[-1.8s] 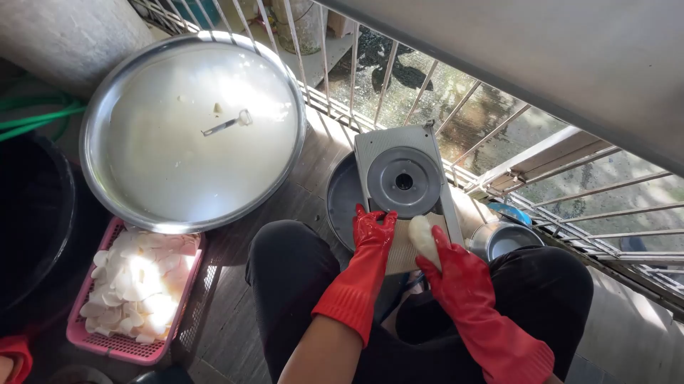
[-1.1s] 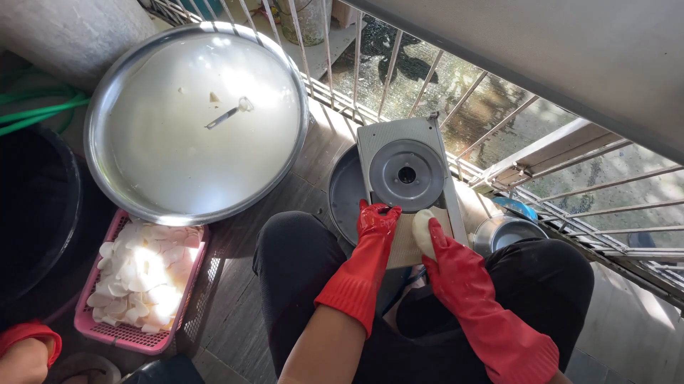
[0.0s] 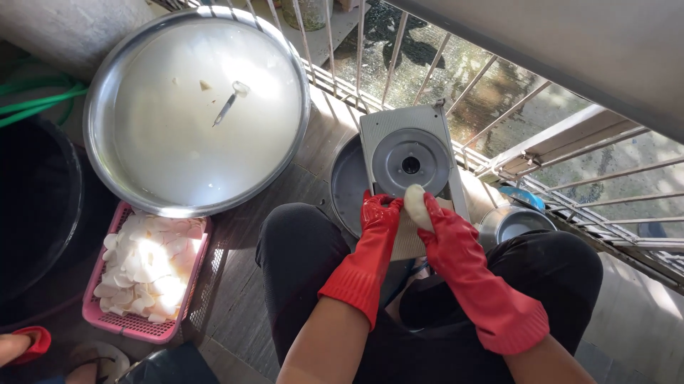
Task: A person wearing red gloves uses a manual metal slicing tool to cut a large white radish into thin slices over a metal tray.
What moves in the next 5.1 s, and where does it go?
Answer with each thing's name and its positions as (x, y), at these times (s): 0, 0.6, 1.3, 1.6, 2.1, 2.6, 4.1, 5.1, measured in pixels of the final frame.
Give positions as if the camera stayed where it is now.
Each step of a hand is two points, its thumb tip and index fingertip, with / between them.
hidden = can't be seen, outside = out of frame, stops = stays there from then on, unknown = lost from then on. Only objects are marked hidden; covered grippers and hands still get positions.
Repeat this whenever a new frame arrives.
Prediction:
peeled white radish: (417, 206) (425, 212) (417, 187) (420, 218) (418, 201) (418, 191) (427, 170) (423, 224)
right hand: (413, 227)/(425, 197) (419, 236)/(431, 202) (413, 207)/(426, 176) (417, 243)/(429, 207) (413, 225)/(427, 189) (413, 214)/(428, 181) (425, 196)/(434, 167) (435, 254)/(436, 214)

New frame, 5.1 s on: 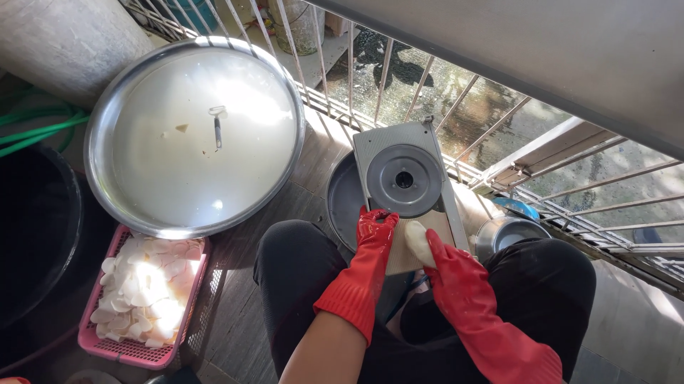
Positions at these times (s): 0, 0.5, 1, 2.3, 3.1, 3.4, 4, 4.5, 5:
peeled white radish: (419, 241) (422, 242) (411, 221) (419, 209) (423, 232) (417, 214) (423, 240) (418, 219) (413, 188)
right hand: (432, 271)/(430, 231) (417, 228)/(424, 199) (418, 225)/(425, 220) (416, 221)/(428, 208) (436, 264)/(431, 226) (415, 230)/(428, 209) (423, 266)/(432, 233) (414, 241)/(427, 216) (409, 212)/(417, 185)

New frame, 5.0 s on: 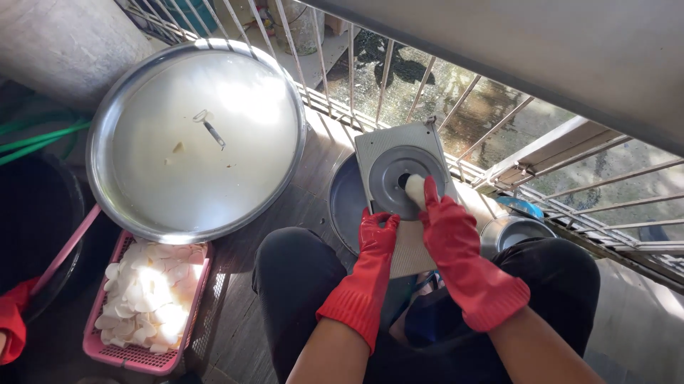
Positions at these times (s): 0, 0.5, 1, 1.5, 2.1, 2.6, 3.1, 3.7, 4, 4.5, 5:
peeled white radish: (417, 191) (417, 199) (412, 193) (421, 197) (425, 199) (420, 196) (417, 200) (421, 195) (422, 193) (420, 203) (419, 219)
right hand: (412, 215)/(421, 188) (416, 208)/(426, 189) (413, 219)/(423, 203) (418, 214)/(430, 198) (419, 214)/(433, 205) (422, 206)/(434, 190) (412, 213)/(430, 196) (422, 205)/(437, 187) (415, 211)/(439, 201) (427, 235)/(438, 196) (432, 251)/(436, 211)

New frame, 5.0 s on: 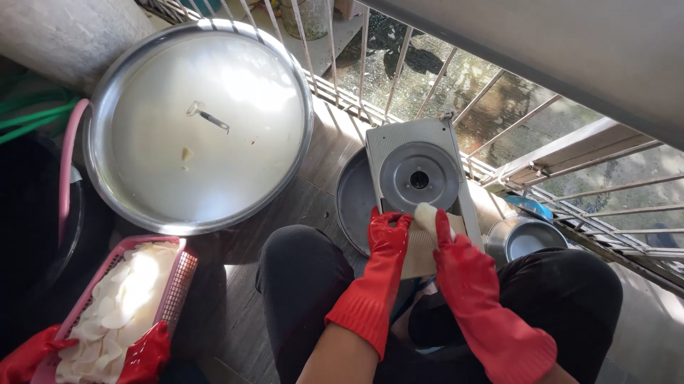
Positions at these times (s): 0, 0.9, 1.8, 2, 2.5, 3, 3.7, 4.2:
peeled white radish: (426, 218) (433, 232) (433, 225) (430, 192) (427, 211) (430, 215) (426, 191) (428, 195)
right hand: (439, 251)/(444, 210) (436, 266)/(448, 229) (438, 261)/(452, 221) (437, 254)/(453, 214) (425, 233)/(439, 221) (428, 236)/(444, 233) (419, 206)/(442, 202) (419, 204)/(439, 213)

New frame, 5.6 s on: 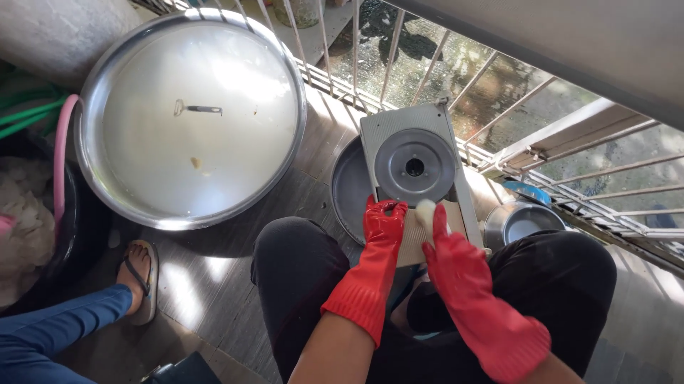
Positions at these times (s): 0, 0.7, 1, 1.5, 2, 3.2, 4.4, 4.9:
peeled white radish: (426, 214) (417, 186) (432, 222) (432, 219) (436, 222) (421, 186) (426, 220) (428, 227)
right hand: (426, 237)/(440, 222) (410, 200)/(433, 204) (436, 254)/(452, 214) (429, 247)/(446, 231) (436, 248)/(450, 223) (415, 195)/(438, 188) (417, 248)/(437, 239) (419, 258)/(438, 238)

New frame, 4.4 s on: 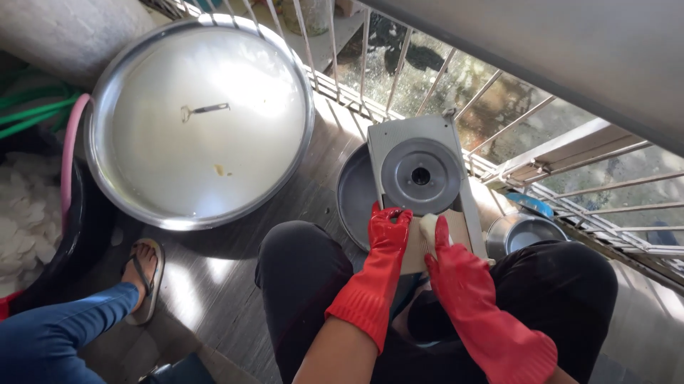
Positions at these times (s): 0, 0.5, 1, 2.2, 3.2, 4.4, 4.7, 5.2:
peeled white radish: (430, 228) (432, 235) (430, 233) (412, 198) (412, 195) (430, 231) (419, 202) (419, 209)
right hand: (421, 256)/(440, 247) (423, 266)/(441, 246) (434, 265)/(445, 226) (415, 225)/(430, 209) (417, 220)/(432, 203) (427, 256)/(443, 232) (416, 221)/(431, 199) (418, 226)/(432, 204)

